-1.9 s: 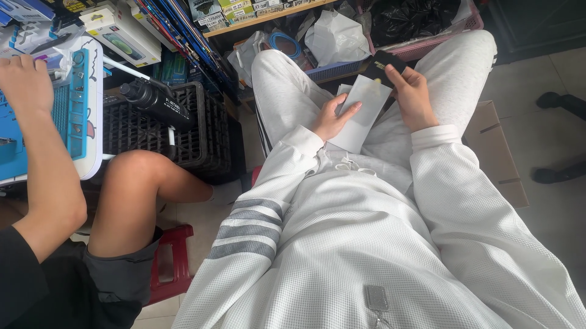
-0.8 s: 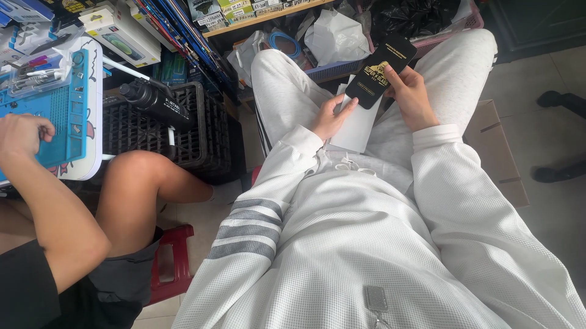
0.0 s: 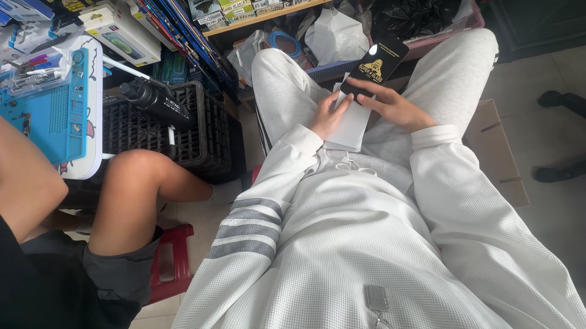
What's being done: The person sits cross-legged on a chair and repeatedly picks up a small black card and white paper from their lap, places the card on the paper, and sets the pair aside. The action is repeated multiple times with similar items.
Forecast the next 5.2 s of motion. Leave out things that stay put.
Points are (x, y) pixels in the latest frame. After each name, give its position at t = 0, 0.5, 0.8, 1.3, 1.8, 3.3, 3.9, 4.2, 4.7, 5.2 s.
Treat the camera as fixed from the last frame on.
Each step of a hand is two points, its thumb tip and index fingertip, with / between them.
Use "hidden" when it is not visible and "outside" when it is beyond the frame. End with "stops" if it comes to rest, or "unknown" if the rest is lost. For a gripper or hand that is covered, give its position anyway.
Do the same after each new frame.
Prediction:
black card with gold logo: (375, 69) (377, 74) (379, 71) (378, 72) (376, 74) (371, 73) (361, 59) (364, 62) (373, 69) (377, 74)
left hand: (352, 95)/(355, 98) (355, 96)/(358, 99) (351, 100)/(353, 102) (353, 97)/(356, 104) (354, 98)/(357, 103) (350, 95)/(354, 98) (349, 88)/(344, 85) (344, 90)/(349, 88) (349, 95)/(350, 102) (353, 97)/(357, 103)
right hand: (354, 95)/(344, 79) (367, 82)/(364, 59) (354, 102)/(342, 88) (366, 89)/(359, 66) (383, 67)/(400, 38) (386, 67)/(394, 42) (354, 98)/(342, 97) (374, 78)/(367, 64) (358, 101)/(346, 81) (392, 64)/(412, 37)

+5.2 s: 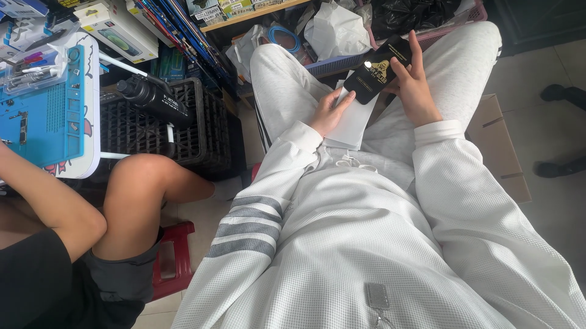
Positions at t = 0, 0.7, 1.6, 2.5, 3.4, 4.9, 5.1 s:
black card with gold logo: (377, 69) (377, 72) (377, 71) (371, 65) (366, 60) (376, 71) (376, 71)
left hand: (353, 92)/(357, 99) (356, 92)/(358, 95) (354, 93)/(348, 106) (348, 90)/(351, 95) (349, 86)/(350, 87) (353, 93)/(357, 98) (353, 93)/(356, 99)
right hand: (392, 59)/(413, 31) (386, 62)/(400, 32) (387, 63)/(410, 31) (361, 92)/(351, 71) (352, 94)/(339, 87) (390, 61)/(402, 33) (388, 63)/(403, 34)

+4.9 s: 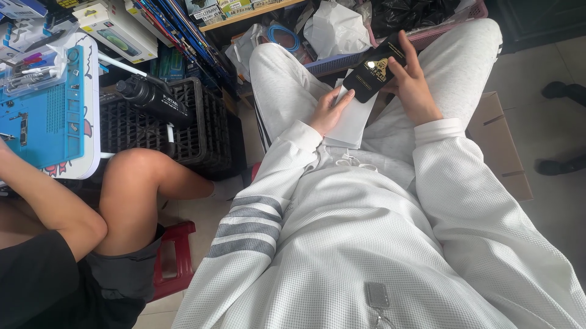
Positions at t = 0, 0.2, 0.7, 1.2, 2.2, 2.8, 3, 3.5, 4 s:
black card with gold logo: (375, 69) (376, 69) (377, 66) (378, 68) (380, 64) (376, 64) (376, 64) (366, 60) (363, 55)
left hand: (353, 91)/(357, 96) (352, 91)/(356, 97) (355, 89)/(358, 91) (353, 91)/(356, 92) (352, 92)/(357, 91) (350, 90)/(355, 89) (352, 88)/(355, 89) (349, 83)/(349, 83) (346, 81)/(344, 79)
right hand: (390, 59)/(401, 30) (387, 60)/(402, 31) (363, 84)/(353, 67) (364, 87)/(359, 60) (356, 99)/(341, 86) (361, 91)/(352, 69) (360, 86)/(347, 83) (361, 81)/(351, 65) (366, 77)/(354, 75)

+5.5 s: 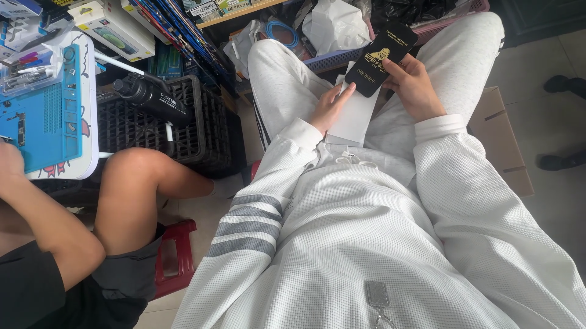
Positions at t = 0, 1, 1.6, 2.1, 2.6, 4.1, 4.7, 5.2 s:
black card with gold logo: (381, 59) (389, 45) (371, 63) (374, 64) (364, 65) hidden hidden hidden
white paper sleeve: (354, 110) (353, 108) (354, 109) (356, 106) (353, 101) (503, 144) hidden hidden
stack of white paper sleeves: (339, 139) (336, 83) (339, 83) (339, 82) (339, 135) (348, 111) (346, 111) (348, 105)
left hand: (353, 84)/(361, 81) (349, 85)/(355, 89) (352, 87)/(360, 87) (352, 87)/(360, 90) (347, 84)/(353, 91) (342, 85)/(357, 93) (340, 85)/(356, 92) (347, 89)/(359, 81)
right hand: (384, 60)/(380, 58) (395, 49)/(392, 54) (374, 66)/(367, 68) (384, 60)/(394, 35) (376, 66)/(368, 62) (546, 145)/(543, 141) (483, 191)/(483, 192) (502, 52)/(497, 42)

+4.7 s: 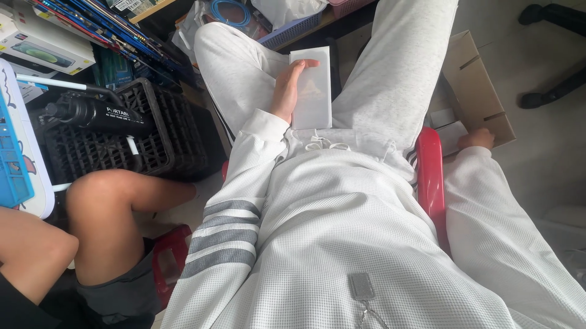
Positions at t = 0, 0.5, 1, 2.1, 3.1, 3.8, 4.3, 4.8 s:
stack of white paper sleeves: (311, 90) (312, 82) (316, 87) (323, 75) (321, 82) (324, 78) stops
black card with gold logo: hidden hidden hidden hidden hidden (336, 38) (351, 23) outside
left hand: (299, 63)/(318, 66) (308, 65)/(319, 53) (320, 69)/(319, 56) (320, 61)/(309, 56) (320, 68)/(311, 62) (320, 64)/(326, 66) (321, 63)/(327, 68) (316, 62)/(321, 64)
right hand: (468, 141)/(469, 142) outside (336, 28)/(330, 31) (330, 32)/(329, 28) (329, 40)/(326, 52) (336, 17)/(335, 33) (356, 2)/(349, 17) outside

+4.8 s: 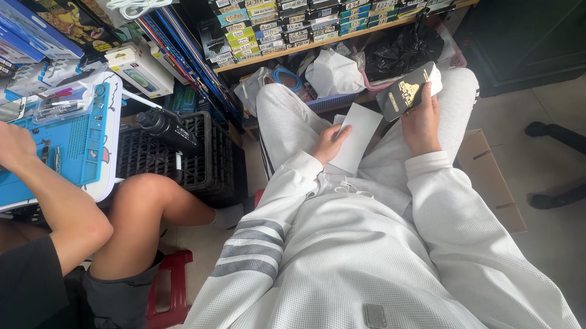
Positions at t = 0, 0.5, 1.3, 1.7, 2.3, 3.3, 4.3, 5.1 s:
stack of white paper sleeves: (353, 139) (352, 148) (348, 148) (348, 148) (346, 149) (346, 148) (348, 149) (342, 143)
black card with gold logo: (409, 91) (379, 106) (370, 105) (370, 104) (370, 105) (367, 102) (370, 107) (357, 96)
right hand: (429, 82)/(418, 78) (387, 92)/(385, 92) (364, 111)/(360, 97) (356, 118)/(347, 106) (350, 134)/(339, 121) (360, 118)/(349, 108) (383, 99)/(392, 77) (361, 116)/(350, 114)

